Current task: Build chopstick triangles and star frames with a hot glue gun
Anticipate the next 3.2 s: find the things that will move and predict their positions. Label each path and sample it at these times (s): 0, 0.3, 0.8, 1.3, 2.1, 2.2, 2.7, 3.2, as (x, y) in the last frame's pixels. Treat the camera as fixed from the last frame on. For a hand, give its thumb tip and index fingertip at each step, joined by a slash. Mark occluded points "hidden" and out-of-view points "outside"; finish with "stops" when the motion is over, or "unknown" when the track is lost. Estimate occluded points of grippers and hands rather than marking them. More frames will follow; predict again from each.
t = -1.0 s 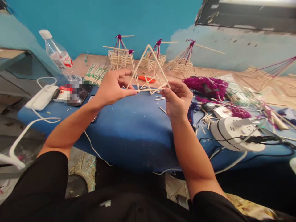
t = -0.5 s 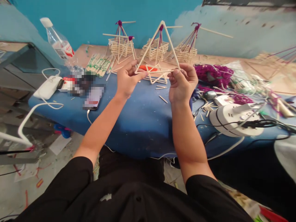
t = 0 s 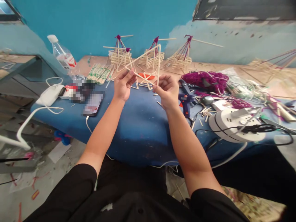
small chopstick triangle: (148, 67) (150, 77) (148, 82) (147, 82) (148, 85) (147, 85) (145, 85) (144, 85)
left hand: (133, 70)/(131, 71) (136, 75)/(134, 75) (146, 84)/(143, 83) (154, 99)/(152, 96) (151, 96)/(149, 97) (151, 96)/(149, 97) (153, 98)/(149, 99) (151, 99)/(148, 99)
right hand: (151, 86)/(158, 80) (170, 75)/(165, 74) (167, 75)/(166, 75) (165, 75)/(165, 75) (163, 74)/(165, 78) (163, 75)/(165, 77) (164, 76)/(164, 77) (167, 75)/(163, 78)

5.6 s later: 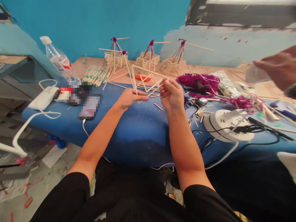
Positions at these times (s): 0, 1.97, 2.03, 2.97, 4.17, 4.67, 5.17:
small chopstick triangle: (146, 82) (149, 82) (149, 83) hidden (125, 114) stops

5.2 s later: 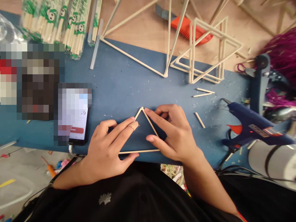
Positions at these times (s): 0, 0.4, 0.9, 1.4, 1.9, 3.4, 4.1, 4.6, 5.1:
small chopstick triangle: (142, 137) (142, 136) (141, 137) (141, 136) (141, 135) (144, 127) (141, 127) (143, 129) (144, 129)
left hand: (133, 145)/(136, 124) (133, 145)/(136, 124) (134, 143)/(135, 123) (134, 143)/(135, 123) (133, 144)/(137, 123) (138, 149)/(133, 135) (123, 144)/(123, 139) (117, 143)/(121, 141) (116, 145)/(121, 142)
right hand: (146, 138)/(145, 110) (148, 138)/(144, 109) (149, 138)/(144, 108) (147, 138)/(143, 109) (145, 136)/(141, 109) (172, 120)/(168, 115) (169, 133)/(167, 135) (171, 140)/(166, 144) (171, 139)/(166, 142)

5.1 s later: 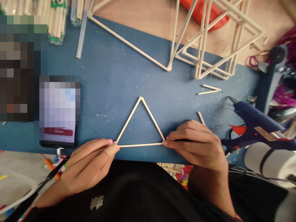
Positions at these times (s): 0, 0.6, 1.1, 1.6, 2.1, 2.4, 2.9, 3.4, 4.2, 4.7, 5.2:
small chopstick triangle: (141, 129) (142, 130) (133, 123) (132, 120) (134, 110) (134, 110) (134, 111) (134, 111) (134, 109) (135, 111) (174, 183)
left hand: (111, 146)/(115, 145) (113, 144)/(119, 140) (127, 159)/(128, 147) (131, 150)/(130, 141) unknown
right hand: (170, 140)/(164, 144) (167, 142)/(165, 144) (163, 153)/(154, 150) (166, 123)/(162, 106) (167, 126)/(162, 116) (165, 125)/(161, 127) (166, 123)/(160, 127) (165, 122)/(160, 125) (164, 121)/(164, 121) (166, 124)/(165, 125) unknown

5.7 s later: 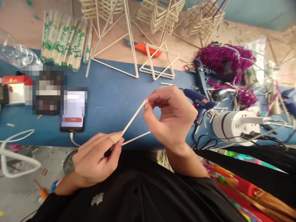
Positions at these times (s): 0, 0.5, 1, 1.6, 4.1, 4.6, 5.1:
small chopstick triangle: (142, 124) (142, 126) (142, 127) (140, 125) (137, 124) (137, 112) (137, 111)
left hand: (118, 136)/(125, 134) (120, 138)/(127, 138) (118, 140)/(130, 141) (118, 138)/(124, 140) (118, 133)/(124, 133) (122, 117)/(120, 115) (123, 115)/(122, 112)
right hand: (147, 103)/(148, 103) (145, 104)/(142, 105) (146, 105)/(145, 108) (145, 104)/(139, 104) (146, 130)/(153, 133) (234, 158)/(236, 177) (253, 150)/(264, 141)

